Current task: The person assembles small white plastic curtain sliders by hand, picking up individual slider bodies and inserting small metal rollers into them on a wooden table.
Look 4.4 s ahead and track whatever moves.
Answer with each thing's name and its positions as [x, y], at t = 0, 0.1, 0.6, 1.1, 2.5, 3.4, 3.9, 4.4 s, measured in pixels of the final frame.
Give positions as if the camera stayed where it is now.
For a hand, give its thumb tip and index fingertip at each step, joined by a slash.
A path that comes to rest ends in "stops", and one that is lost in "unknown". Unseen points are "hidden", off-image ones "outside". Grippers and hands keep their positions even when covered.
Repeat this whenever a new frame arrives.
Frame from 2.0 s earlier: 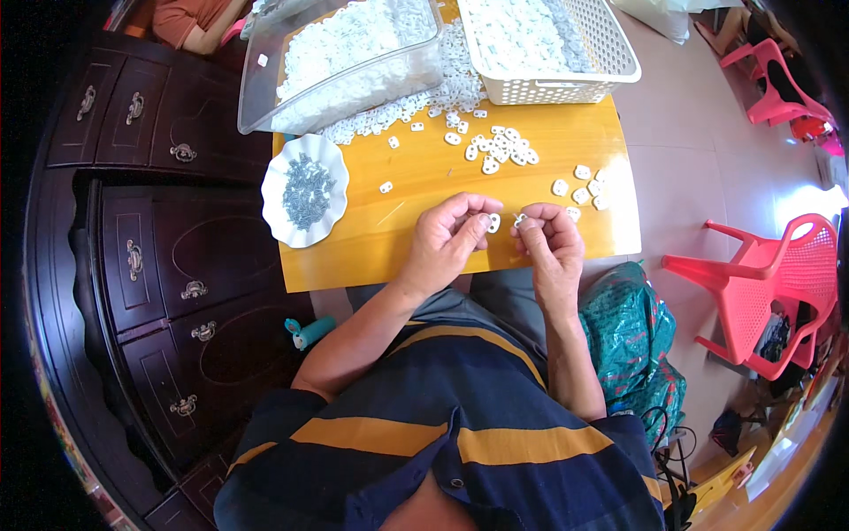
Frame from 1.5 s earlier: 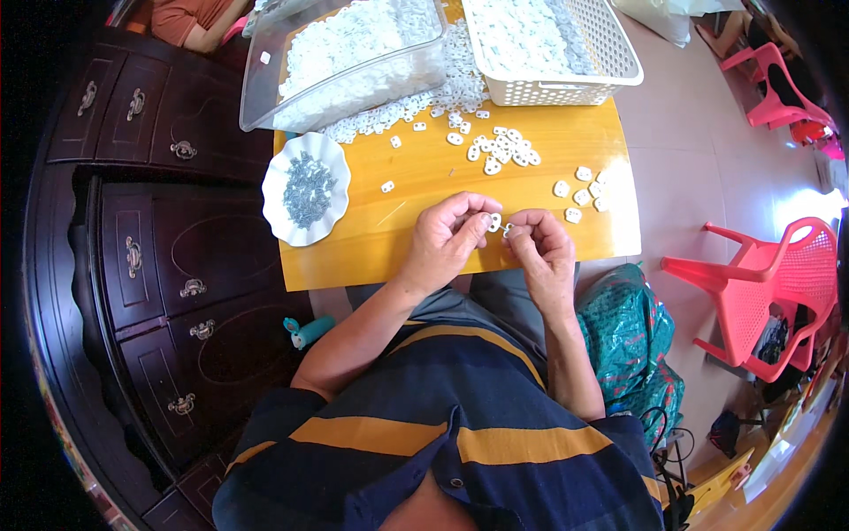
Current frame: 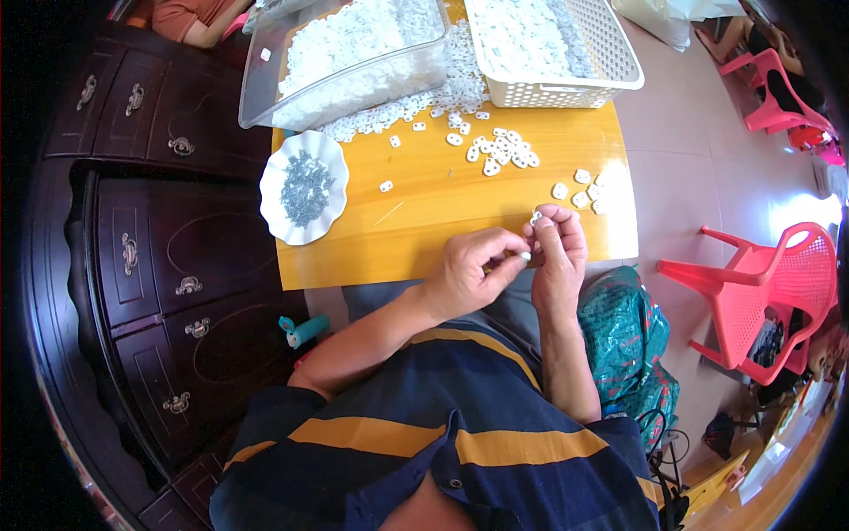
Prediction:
small white plastic slider body: [525, 255] [514, 242] [496, 220] [494, 218] [465, 226] [462, 210] stops
small white slider insert with metal: [536, 218] [536, 218] [522, 222] [517, 223] [479, 230] [479, 216] stops
left hand: [524, 259]/[524, 252] [511, 247]/[511, 239] [493, 227]/[497, 213] [490, 226]/[495, 209] [459, 231]/[464, 218] [455, 215]/[461, 205] stops
right hand: [545, 219]/[542, 210] [545, 220]/[542, 210] [529, 224]/[529, 216] [525, 224]/[522, 217] [487, 232]/[485, 226] [484, 216]/[483, 212] stops

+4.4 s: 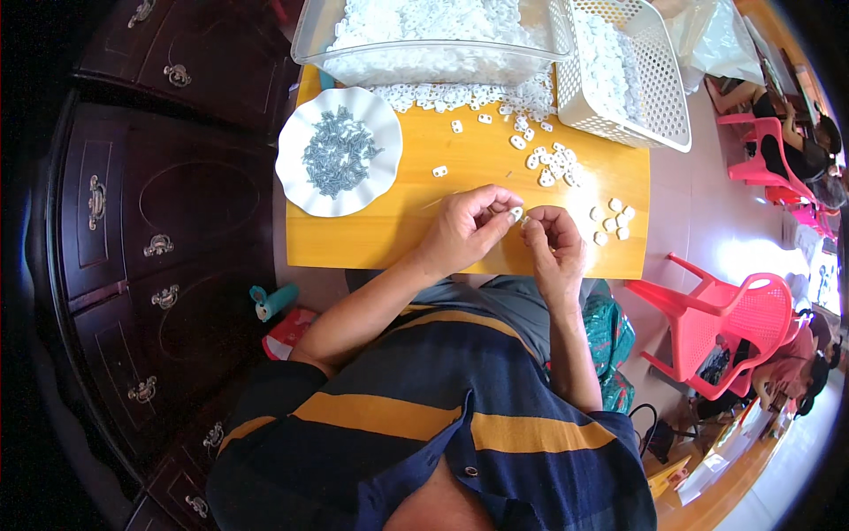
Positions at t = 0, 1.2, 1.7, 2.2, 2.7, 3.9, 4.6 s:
small white plastic slider body: [515, 214] [504, 219] [516, 217] [516, 226] [525, 232] [532, 237] [584, 227]
left hand: [509, 216]/[515, 205] [501, 217]/[510, 209] [510, 233]/[522, 204] [517, 234]/[529, 213] [525, 242]/[536, 215] [531, 245]/[538, 225] [509, 217]/[513, 195]
right hand: [531, 221]/[531, 217] [504, 226]/[501, 222] [519, 219]/[511, 222] [530, 218]/[510, 227] [541, 224]/[525, 235] [539, 235]/[527, 242] [593, 228]/[593, 233]

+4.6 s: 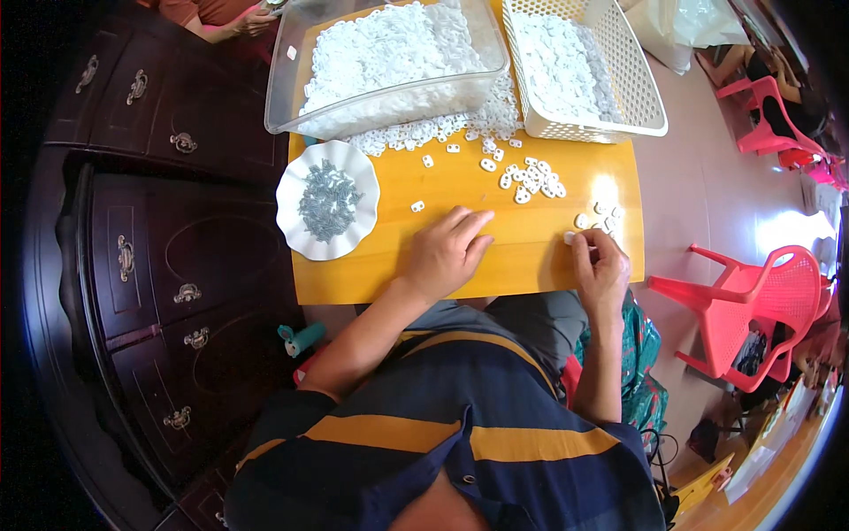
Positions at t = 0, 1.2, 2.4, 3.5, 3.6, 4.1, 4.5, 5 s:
left hand: [489, 240]/[489, 219] [474, 212]/[469, 213] [467, 240]/[461, 236] [506, 290]/[504, 282] [506, 291]/[504, 282] [503, 284]/[501, 275] [496, 284]/[493, 276] [493, 281]/[497, 273]
right hand: [579, 237]/[582, 242] [502, 208]/[509, 207] [502, 211]/[511, 202] [513, 283]/[511, 277] [514, 282]/[513, 275] [511, 285]/[510, 279] [505, 281]/[504, 276] [504, 285]/[502, 286]

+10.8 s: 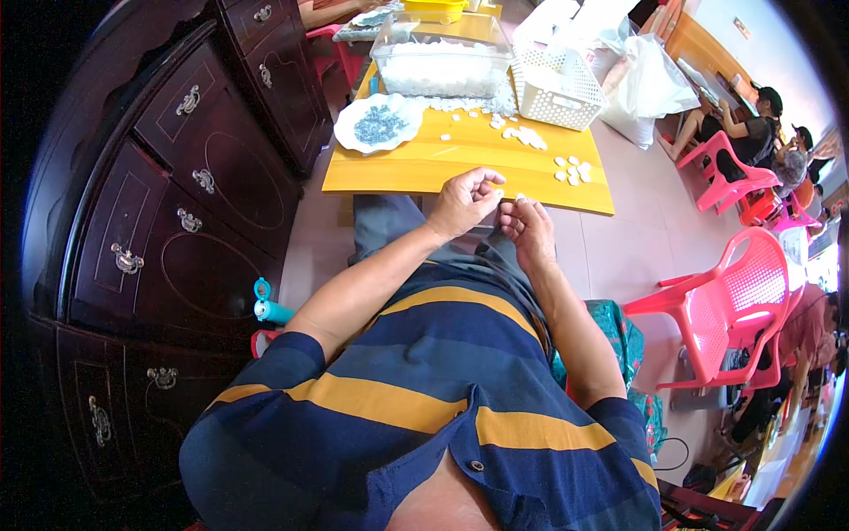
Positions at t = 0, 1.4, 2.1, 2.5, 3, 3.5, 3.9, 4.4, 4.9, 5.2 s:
left hand: [498, 194]/[499, 190] [513, 238]/[517, 232] [495, 197]/[501, 186] [497, 197]/[501, 187] [499, 200]/[502, 190] [500, 203]/[503, 194] [504, 215]/[509, 192] [502, 215]/[505, 201] stops
right hand: [522, 198]/[516, 201] [523, 197]/[513, 199] [517, 197]/[513, 200] [514, 199]/[509, 201] [513, 200]/[508, 203] [507, 204]/[499, 208] [507, 204]/[496, 208] [510, 203]/[494, 206] [505, 208]/[500, 211] [503, 207]/[497, 215]

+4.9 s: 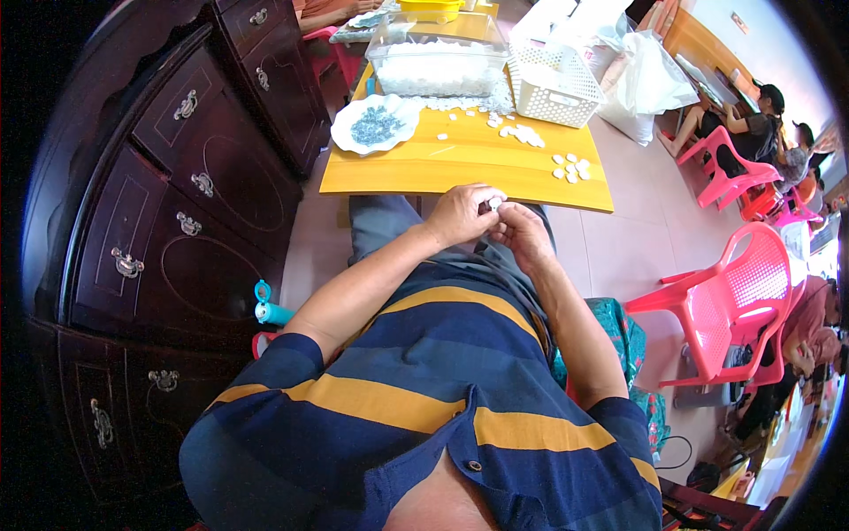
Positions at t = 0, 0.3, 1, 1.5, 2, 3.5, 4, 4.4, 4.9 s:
right hand: [503, 207]/[498, 210] [501, 206]/[496, 214] [499, 206]/[494, 216] [500, 206]/[493, 215] [503, 203]/[495, 208] [505, 202]/[495, 212] [507, 202]/[494, 210] [507, 202]/[494, 209] [521, 210]/[512, 211]

